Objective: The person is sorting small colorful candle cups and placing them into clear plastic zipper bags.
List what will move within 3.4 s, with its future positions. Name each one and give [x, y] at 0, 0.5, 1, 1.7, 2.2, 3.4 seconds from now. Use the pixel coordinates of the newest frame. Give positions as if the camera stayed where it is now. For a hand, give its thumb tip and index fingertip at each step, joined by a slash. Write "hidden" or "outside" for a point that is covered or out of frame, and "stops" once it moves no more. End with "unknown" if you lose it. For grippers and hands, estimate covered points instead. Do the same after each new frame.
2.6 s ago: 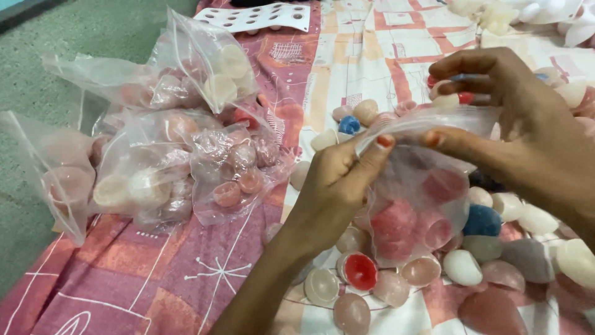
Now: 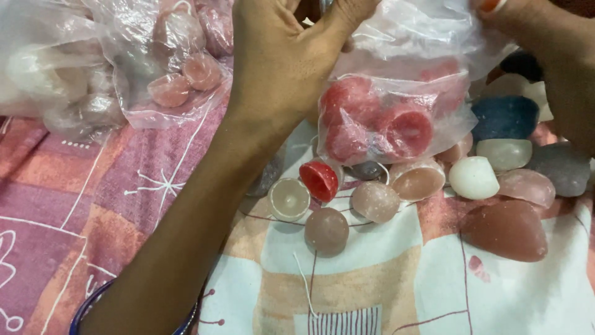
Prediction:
clear zipper bag of red candle cups: [400, 88] [401, 82] [405, 82] [418, 79] [423, 72] outside
left hand: outside/[365, 7] outside/[336, 20] outside outside outside [439, 234]/[456, 117]

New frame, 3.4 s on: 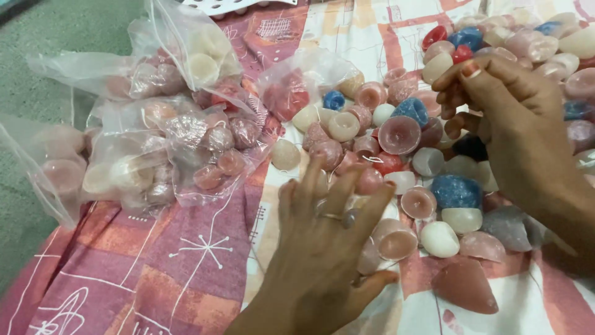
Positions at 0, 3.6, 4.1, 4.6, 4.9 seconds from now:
clear zipper bag for pink candle cups: hidden [411, 116] [322, 86] [357, 114] [327, 109]
left hand: [396, 277]/[387, 188] [359, 137]/[362, 110] [286, 104]/[286, 118] [367, 163]/[324, 106] [327, 148]/[327, 139]
right hand: [470, 72]/[442, 91] [511, 27]/[495, 17] [363, 197]/[360, 136] [395, 129]/[388, 116] [384, 150]/[381, 117]

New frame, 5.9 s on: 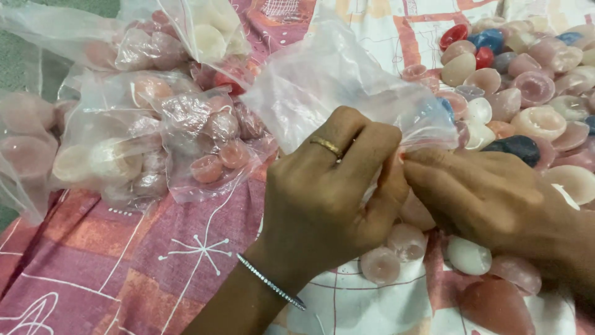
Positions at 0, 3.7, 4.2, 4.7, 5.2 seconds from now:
clear zipper bag for pink candle cups: [344, 98] [423, 200] [412, 189] [272, 148] [371, 180]
left hand: [397, 153]/[390, 149] [445, 271]/[447, 84] [438, 251]/[428, 74] [267, 121]/outside [399, 267]/[368, 66]

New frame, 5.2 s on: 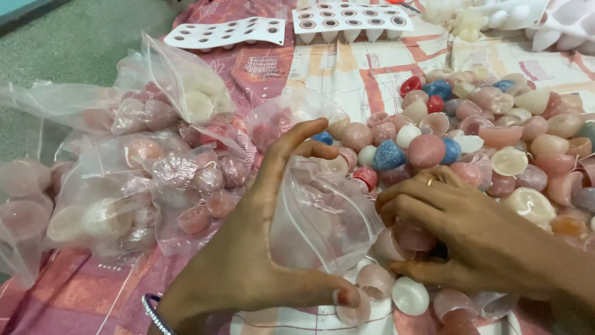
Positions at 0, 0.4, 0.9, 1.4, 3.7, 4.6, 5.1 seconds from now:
clear zipper bag for pink candle cups: [321, 221] [343, 247] [343, 238] [256, 208] [347, 240] [220, 224] [225, 219]
large pale pink candle cup: hidden [433, 205] [363, 229] [274, 258] hidden [243, 282] [252, 281]
left hand: [349, 299]/[313, 127] [367, 313]/[348, 146] [353, 293]/[341, 133] [265, 205]/[229, 83] [370, 293]/[355, 139] [139, 180]/[178, 75] [131, 175]/[188, 83]
right hand: [400, 270]/[388, 219] [422, 251]/[444, 178] [430, 287]/[413, 223] [538, 320]/[518, 310] [452, 207]/[445, 163] [386, 226]/[350, 195] [334, 317]/[299, 307]

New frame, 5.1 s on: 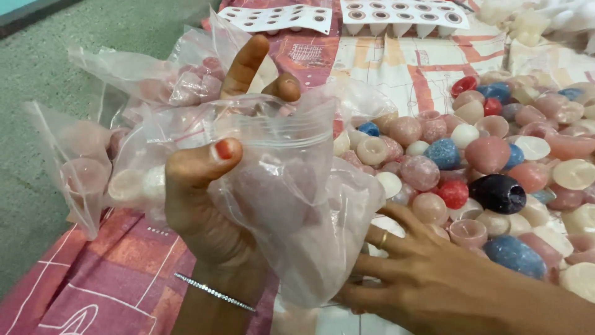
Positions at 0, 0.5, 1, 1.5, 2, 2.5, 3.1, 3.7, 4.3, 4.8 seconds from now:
clear zipper bag for pink candle cups: [297, 195] [342, 221] [389, 250] [400, 236] [391, 236] [390, 234] [387, 233] [396, 252] [392, 255] [391, 256]
large pale pink candle cup: [321, 256] [353, 285] [395, 299] [404, 273] [392, 282] [390, 280] [387, 275] [380, 285] [374, 283] [374, 281]
large brownish-pink conical candle cup: hidden hidden [348, 284] [357, 271] [350, 278] [351, 276] [350, 274] hidden hidden hidden
large mauve candle cup: [279, 194] [335, 220] [386, 253] [408, 234] [410, 244] [417, 240] [414, 239] hidden hidden hidden
left hand: [232, 142]/[267, 64] [313, 172]/[331, 74] [406, 222]/[380, 131] [392, 218]/[372, 186] [350, 176]/[351, 154] [343, 171]/[344, 166] [341, 174]/[342, 165] [416, 214]/[410, 178] [395, 198]/[405, 192] [409, 202]/[410, 194]
right hand: [372, 308]/[338, 294] [424, 165]/[412, 126] [447, 235]/[431, 218] [472, 226]/[478, 207] [460, 203]/[445, 177] [456, 190]/[459, 198] [455, 191]/[460, 199] [439, 207]/[445, 190] [432, 206]/[438, 188] [429, 208]/[436, 185]

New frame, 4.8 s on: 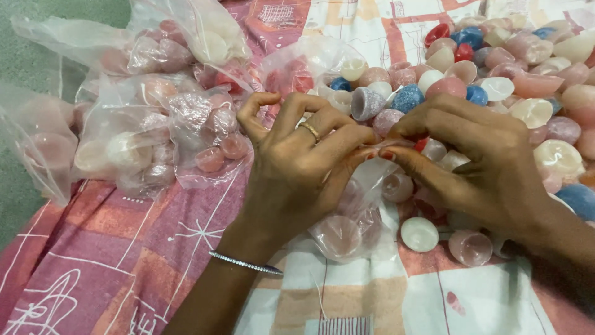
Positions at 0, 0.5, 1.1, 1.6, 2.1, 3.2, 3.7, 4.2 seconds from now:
clear zipper bag for pink candle cups: [355, 209] [353, 209] [353, 206] [353, 203] [354, 203] [355, 196] [358, 194] [355, 188]
left hand: [370, 152]/[370, 143] [364, 149]/[364, 140] [359, 150]/[358, 141] [361, 154]/[353, 142] [361, 152]/[354, 146] [334, 143]/[316, 134] [329, 141]/[310, 134] [317, 138]/[304, 132]
right hand: [394, 158]/[399, 132] [393, 157]/[395, 133] [392, 160]/[394, 141] [389, 158]/[392, 138] [396, 160]/[398, 140] [407, 149]/[411, 135] [413, 143]/[417, 130] [415, 138]/[421, 125]

